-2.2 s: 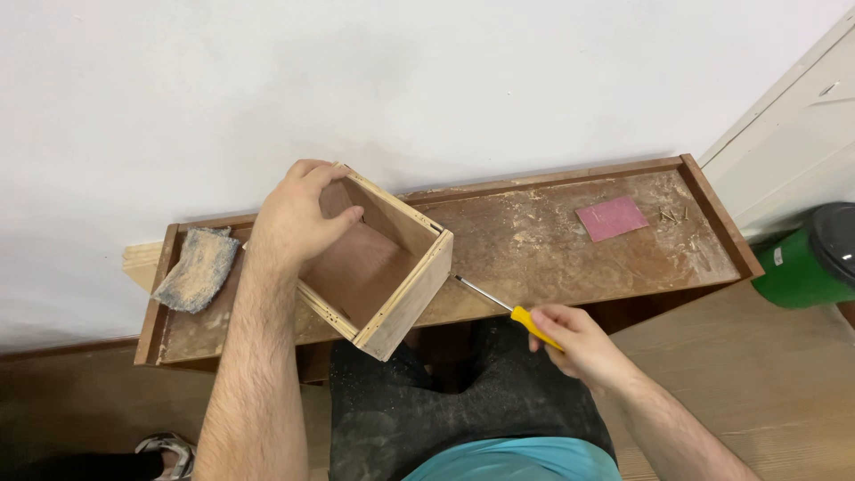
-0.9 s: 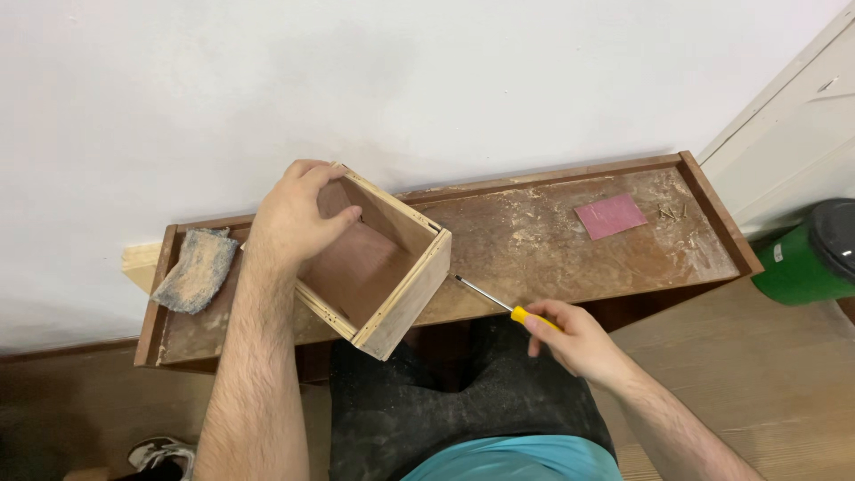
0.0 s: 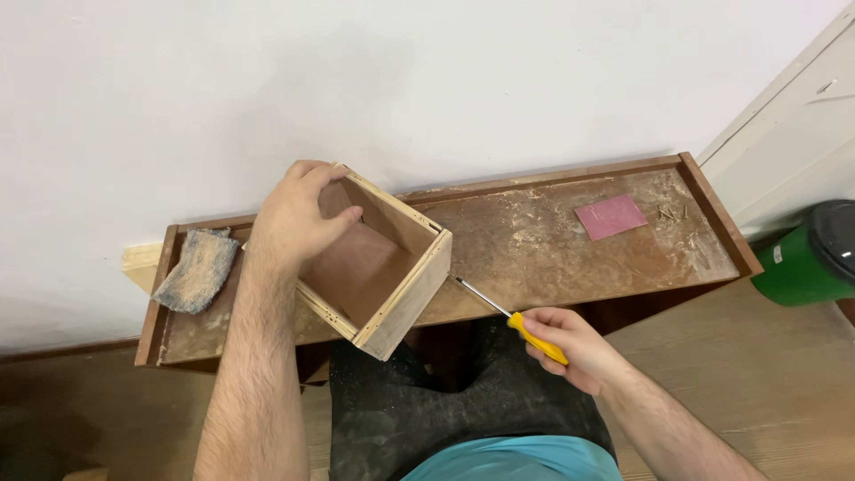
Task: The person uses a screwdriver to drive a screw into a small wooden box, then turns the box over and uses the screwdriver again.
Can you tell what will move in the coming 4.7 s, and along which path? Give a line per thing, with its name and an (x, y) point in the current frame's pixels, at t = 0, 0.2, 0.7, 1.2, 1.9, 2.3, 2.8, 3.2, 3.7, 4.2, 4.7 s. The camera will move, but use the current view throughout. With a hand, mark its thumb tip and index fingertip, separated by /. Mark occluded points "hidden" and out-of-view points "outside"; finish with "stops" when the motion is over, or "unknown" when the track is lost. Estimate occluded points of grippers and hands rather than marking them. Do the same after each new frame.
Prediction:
yellow-handled screwdriver: (516, 321) (516, 320) (521, 317) (519, 321) (524, 319) (533, 282) (482, 256) (481, 257) (645, 224) (703, 206) (599, 299)
left hand: (356, 211)/(344, 173) (357, 212)/(344, 173) (357, 212)/(345, 173) (357, 213)/(345, 173) (358, 213)/(344, 174) (358, 211)/(345, 172) (358, 212)/(345, 172) (357, 213)/(345, 172) (354, 213)/(343, 174) (353, 215)/(344, 173) (372, 304)/(361, 275)
right hand: (523, 326)/(513, 321) (525, 320)/(513, 320) (531, 311)/(515, 324) (527, 318)/(515, 321) (521, 336)/(524, 314) (499, 295)/(513, 300) (454, 275)/(473, 274) (453, 288)/(473, 278) (621, 239)/(635, 240) (673, 216)/(698, 227) (605, 321)/(600, 300)

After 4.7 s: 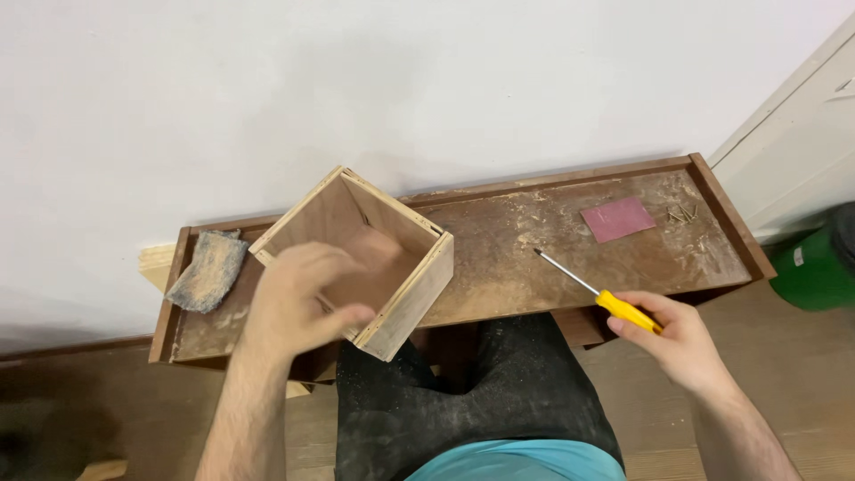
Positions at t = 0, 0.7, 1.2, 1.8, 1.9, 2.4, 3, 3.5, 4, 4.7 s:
small wooden box: (363, 259) (360, 240) stops
yellow-handled screwdriver: (605, 299) (514, 337) (502, 329) (505, 313) (505, 311) (501, 322) (504, 321) (504, 318) (504, 325) (507, 317)
left hand: (374, 302)/(364, 274) (442, 327)/(374, 310) (440, 305)/(385, 297) (439, 296)/(387, 294) (439, 296)/(388, 294) (438, 294)/(388, 295) (439, 289)/(389, 294) (429, 280)/(391, 293) (418, 274)/(392, 293) (418, 273)/(393, 292)
right hand: (611, 322)/(607, 300) (530, 347)/(519, 332) (518, 335)/(509, 321) (528, 299)/(519, 317) (528, 299)/(519, 317) (515, 336)/(509, 313) (521, 300)/(505, 322) (518, 330)/(509, 308) (521, 343)/(519, 316) (528, 330)/(522, 309)

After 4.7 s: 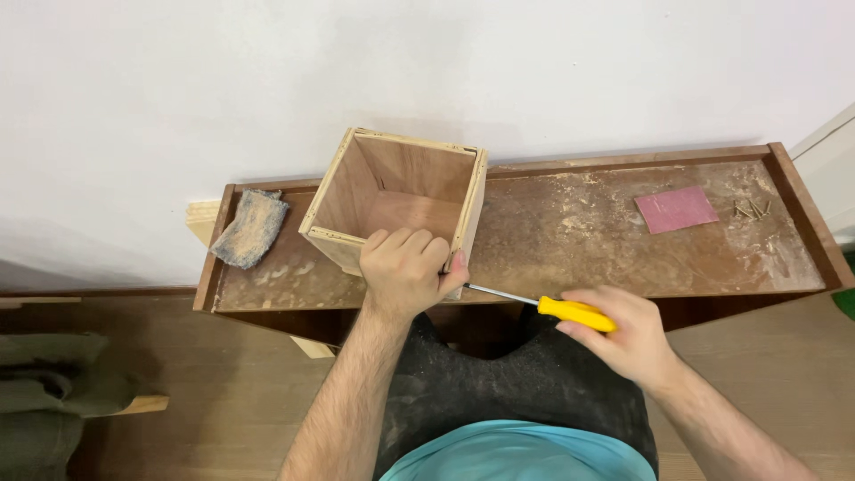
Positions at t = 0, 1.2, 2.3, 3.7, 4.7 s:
right hand: (566, 320)/(562, 298) (569, 311)/(554, 315) (566, 304)/(553, 333) (553, 322)/(560, 334) (589, 311)/(591, 298)

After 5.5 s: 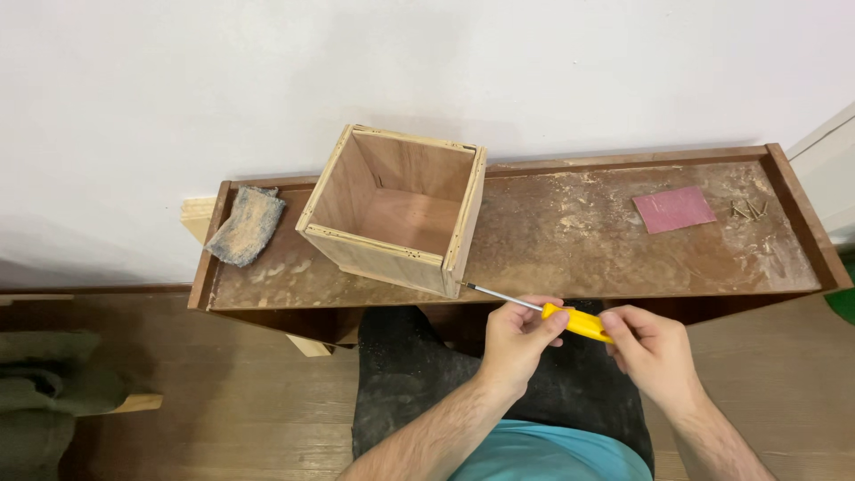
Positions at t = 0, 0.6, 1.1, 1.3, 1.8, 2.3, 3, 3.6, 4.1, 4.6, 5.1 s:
small wooden box: (397, 214) (397, 214) (397, 214) (397, 214) (397, 214) (397, 214) (397, 214) (397, 214) (397, 214) (393, 211) (386, 234)
yellow-handled screwdriver: (548, 311) (550, 309) (554, 307) (555, 310) (557, 310) (573, 317) (613, 363) (698, 282) (790, 205) (746, 228) (737, 274)
small brass screw: (464, 283) (466, 283) (469, 283) (470, 286) (470, 285) (506, 299) (565, 323) hidden hidden hidden hidden
left hand: (567, 316)/(563, 303) (567, 317)/(561, 300) (568, 315)/(559, 300) (566, 317)/(559, 300) (476, 286)/(488, 286) (470, 287)/(485, 279) (572, 334)/(583, 325) (565, 339)/(581, 330) (459, 289)/(457, 271) (471, 260)/(418, 270) (464, 198)/(418, 211)
right hand: (608, 317)/(598, 325) (604, 324)/(598, 319) (604, 330)/(604, 316) (604, 337)/(606, 314) (600, 340)/(604, 317) (621, 336)/(635, 325) (579, 346)/(583, 335) (672, 273)/(672, 263) (767, 197)/(781, 196) (712, 220)/(722, 215) (700, 264)/(694, 250)

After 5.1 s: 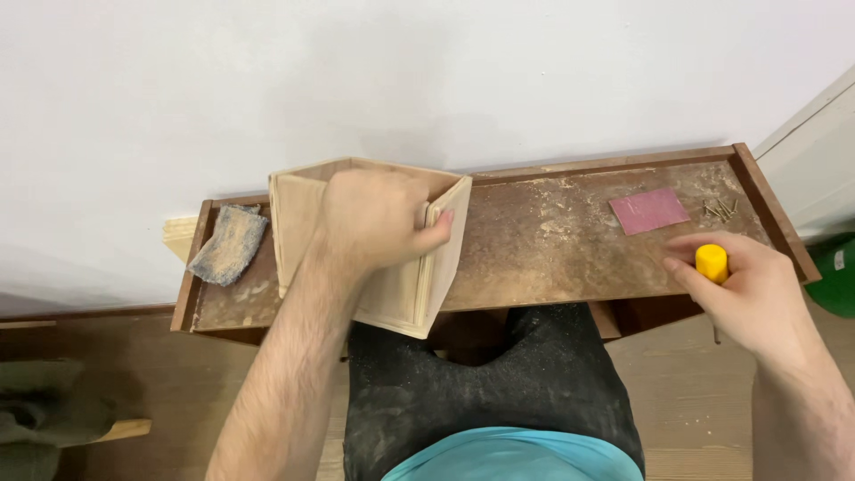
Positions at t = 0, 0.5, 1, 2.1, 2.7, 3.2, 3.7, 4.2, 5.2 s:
small wooden box: (370, 247) (379, 230) stops
yellow-handled screwdriver: (712, 273) (726, 318) (596, 275) (548, 284) stops
left hand: (444, 210)/(400, 224) (465, 182)/(423, 193) (486, 177)/(436, 190) (466, 175)/(418, 184) (467, 173)/(420, 185) (466, 174)/(420, 184) (467, 174)/(420, 185) (478, 165)/(446, 167) (579, 289)/(573, 280)
right hand: (676, 264)/(671, 251) (707, 305)/(711, 307) (671, 299)/(655, 264) (592, 281)/(588, 313) (576, 307)/(590, 277) (577, 306)/(591, 277) (593, 287)/(576, 279) (577, 309)/(602, 284) (616, 299)/(615, 325)

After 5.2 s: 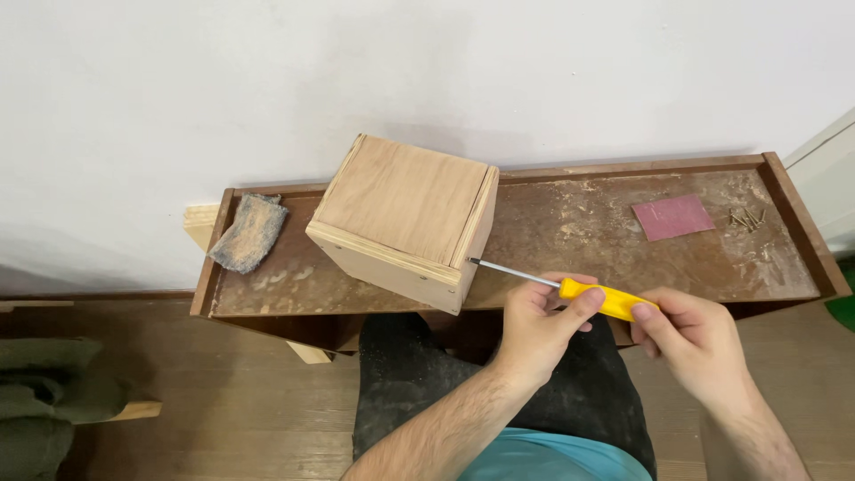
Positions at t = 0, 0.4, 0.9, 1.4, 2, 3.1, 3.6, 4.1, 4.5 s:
left hand: (601, 293)/(595, 285) (608, 297)/(601, 276) (613, 298)/(608, 288) (617, 303)/(609, 295) (624, 315)/(622, 285) (612, 291)/(610, 291) (617, 297)/(611, 264) stops
right hand: (637, 306)/(635, 332) (635, 315)/(643, 293) (637, 321)/(647, 301) (637, 329)/(649, 316) (655, 318)/(651, 310) (651, 298)/(643, 300) (657, 305)/(654, 295) (659, 307)/(656, 289) (657, 310)/(661, 286)

